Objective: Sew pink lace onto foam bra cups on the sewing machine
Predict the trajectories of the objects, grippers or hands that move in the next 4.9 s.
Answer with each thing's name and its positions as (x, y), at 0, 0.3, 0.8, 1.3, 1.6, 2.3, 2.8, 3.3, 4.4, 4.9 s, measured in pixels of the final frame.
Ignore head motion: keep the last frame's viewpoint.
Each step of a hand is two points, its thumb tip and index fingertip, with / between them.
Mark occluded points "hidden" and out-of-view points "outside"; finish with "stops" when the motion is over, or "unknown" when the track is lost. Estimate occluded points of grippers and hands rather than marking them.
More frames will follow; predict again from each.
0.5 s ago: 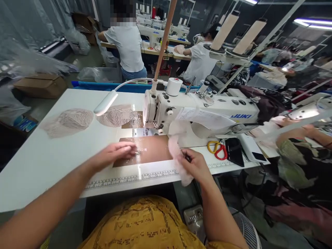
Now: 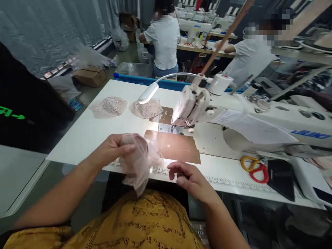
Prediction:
foam bra cup with pink lace: (137, 169) (127, 172) (125, 170) (126, 169) (126, 169) (139, 141) (151, 155) (149, 165) (151, 177) (153, 163)
foam bra cup with pink lace: (141, 151) (136, 147) (135, 145) (136, 144) (137, 139) (117, 148) (115, 140) (104, 132) stops
black thread snips: (154, 150) (150, 154) (144, 149) (144, 148) (143, 147) (209, 159) stops
left hand: (137, 148)/(138, 150) (138, 155)/(143, 148) (139, 160)/(144, 153) (140, 159)/(148, 151) (138, 159)/(150, 138) (141, 117)/(143, 110) (116, 146)/(120, 137) (146, 169)/(152, 141) (148, 177)/(157, 164) (147, 154)/(153, 160)
right hand: (176, 177)/(167, 170) (153, 155)/(147, 151) (142, 148)/(146, 159) (143, 147)/(147, 158) (145, 147)/(140, 148) (163, 146)/(155, 139) (161, 151)/(161, 151) (155, 160)/(154, 155) (153, 181)/(150, 168) (164, 158)/(165, 166)

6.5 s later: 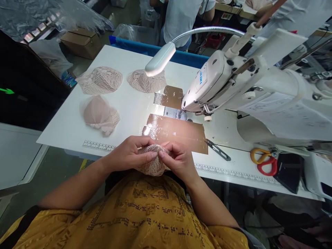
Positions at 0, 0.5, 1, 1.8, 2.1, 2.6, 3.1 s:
foam bra cup with pink lace: (153, 160) (162, 160) (170, 142) (168, 118) (170, 114) (172, 108) (171, 106)
left hand: (156, 155)/(156, 154) (164, 154)/(158, 153) (160, 128)/(154, 132) (178, 127)/(176, 129) (179, 123)/(180, 120) (178, 119)/(181, 116) (177, 119)/(180, 112)
right hand: (158, 153)/(162, 156) (163, 149)/(165, 152) (178, 138)/(177, 140) (183, 131)/(176, 129) (186, 128)/(178, 124) (185, 127)/(178, 121) (185, 127)/(178, 120)

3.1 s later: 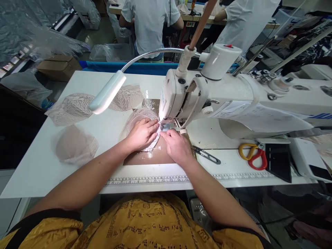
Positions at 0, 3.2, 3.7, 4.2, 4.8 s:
foam bra cup with pink lace: (142, 128) (79, 143) stops
foam bra cup with pink lace: (75, 145) (127, 182) (138, 168) (157, 187) (155, 172)
right hand: (168, 139)/(160, 133) (139, 231)/(137, 220) (152, 180)/(156, 174) (160, 167)/(155, 171) (167, 166)/(161, 171)

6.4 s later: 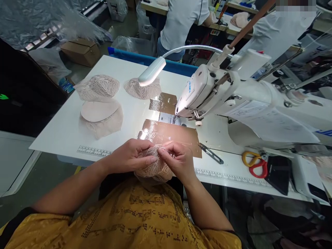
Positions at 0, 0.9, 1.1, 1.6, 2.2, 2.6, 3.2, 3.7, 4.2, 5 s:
foam bra cup with pink lace: (154, 165) (158, 165) (155, 153) (154, 122) (155, 125) (155, 119) (156, 116) (157, 145) (159, 145) (156, 133)
left hand: (156, 158)/(151, 159) (165, 149)/(161, 155) (149, 127)/(145, 133) (168, 130)/(166, 134) (171, 128)/(172, 127) (170, 125)/(175, 123) (167, 122)/(170, 115) (160, 135)/(167, 132) (168, 134)/(172, 125) (163, 125)/(171, 125)
right hand: (159, 150)/(162, 155) (164, 147)/(166, 150) (176, 141)/(174, 141) (182, 132)/(175, 130) (178, 133)/(172, 129) (179, 133)/(172, 126) (179, 133)/(172, 126) (178, 133)/(172, 130) (178, 134)/(172, 128) (179, 131)/(173, 128)

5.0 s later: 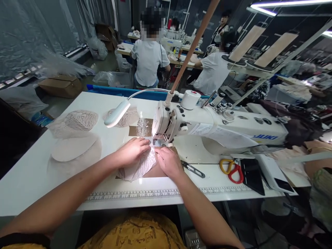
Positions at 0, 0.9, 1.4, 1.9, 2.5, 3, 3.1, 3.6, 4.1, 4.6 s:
foam bra cup with pink lace: (137, 160) (133, 159) (133, 159) (134, 160) (133, 159) (133, 159) (133, 159) (130, 158) stops
left hand: (142, 151)/(151, 149) (145, 160)/(143, 164) (142, 158)/(142, 161) (145, 162)/(145, 162) (146, 167)/(152, 165) (145, 165)/(153, 164) (145, 165)/(153, 164) (146, 165)/(151, 166) (145, 164)/(152, 163) (144, 160)/(151, 159)
right hand: (159, 154)/(153, 151) (160, 163)/(153, 161) (157, 170)/(151, 167) (159, 173)/(152, 170) (159, 173)/(152, 171) (162, 169)/(154, 165) (162, 168)/(155, 164) (160, 168)/(154, 165) (158, 168)/(156, 167) (159, 169)/(156, 169)

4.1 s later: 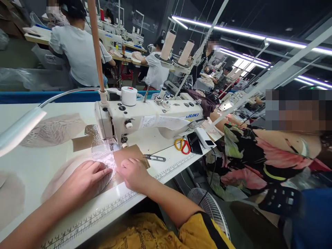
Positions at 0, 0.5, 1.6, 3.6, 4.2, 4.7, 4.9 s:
foam bra cup with pink lace: (82, 177) (79, 177) (86, 176) (83, 159) (82, 155) stops
left hand: (103, 176)/(113, 171) (101, 173)/(110, 167) (101, 167)/(112, 158) unknown
right hand: (122, 173)/(120, 172) (122, 174)/(120, 175) (121, 168)/(117, 171) (120, 158)/(113, 156) stops

